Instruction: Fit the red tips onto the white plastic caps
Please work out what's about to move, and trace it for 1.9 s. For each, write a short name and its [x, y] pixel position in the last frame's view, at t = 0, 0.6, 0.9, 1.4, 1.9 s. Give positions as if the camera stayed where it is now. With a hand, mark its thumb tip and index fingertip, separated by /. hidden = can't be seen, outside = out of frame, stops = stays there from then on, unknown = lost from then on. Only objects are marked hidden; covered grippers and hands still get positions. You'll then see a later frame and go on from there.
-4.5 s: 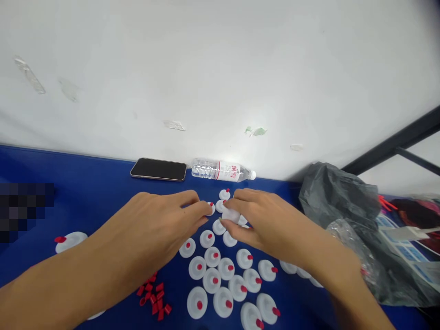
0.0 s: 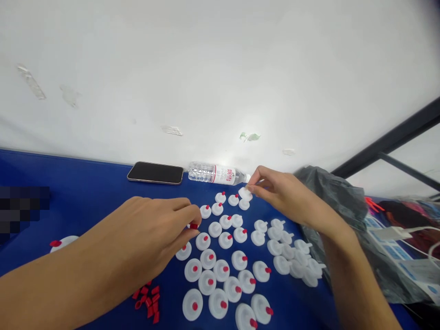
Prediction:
white plastic cap: [245, 193] [231, 210] [234, 203] [219, 218] [222, 215]
small red tip: [194, 225] [196, 223] [198, 219] [203, 216] [201, 215]
left hand: [191, 221]/[192, 233] [191, 217]/[198, 225] [192, 214]/[200, 225] [204, 206]/[203, 219] [202, 219]/[191, 244]
right hand: [246, 185]/[252, 191] [237, 218]/[224, 207] [231, 211]/[227, 201] [209, 233]/[221, 216] [203, 234]/[219, 213]

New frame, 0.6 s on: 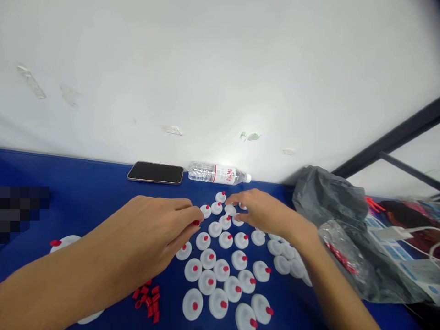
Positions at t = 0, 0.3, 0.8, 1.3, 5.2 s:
white plastic cap: [231, 210] [234, 203] [219, 218] [222, 215] hidden
small red tip: [197, 223] [198, 219] [203, 216] [201, 215] hidden
left hand: [191, 217]/[198, 225] [192, 214]/[200, 225] [204, 206]/[203, 219] [203, 219]/[191, 244] [177, 235]/[179, 252]
right hand: [237, 217]/[224, 207] [231, 210]/[227, 201] [209, 233]/[222, 216] [203, 235]/[220, 213] [211, 243]/[217, 239]

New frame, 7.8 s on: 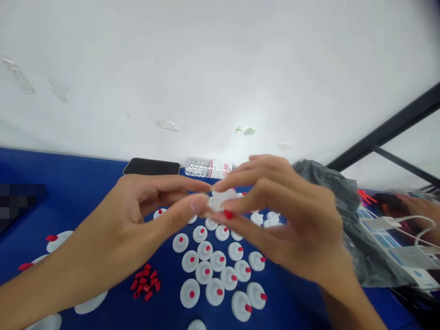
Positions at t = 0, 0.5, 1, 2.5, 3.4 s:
white plastic cap: [224, 200] [240, 198] [240, 197] hidden hidden
small red tip: [228, 214] [239, 200] [244, 194] hidden hidden
white plastic cap: hidden hidden hidden [209, 209] [195, 202]
left hand: [205, 202]/[215, 190] [189, 195]/[209, 199] [142, 272]/[155, 276] unknown
right hand: [217, 203]/[230, 216] [249, 205]/[245, 213] [264, 216]/[268, 209] [209, 207]/[199, 219] [186, 216]/[186, 193]

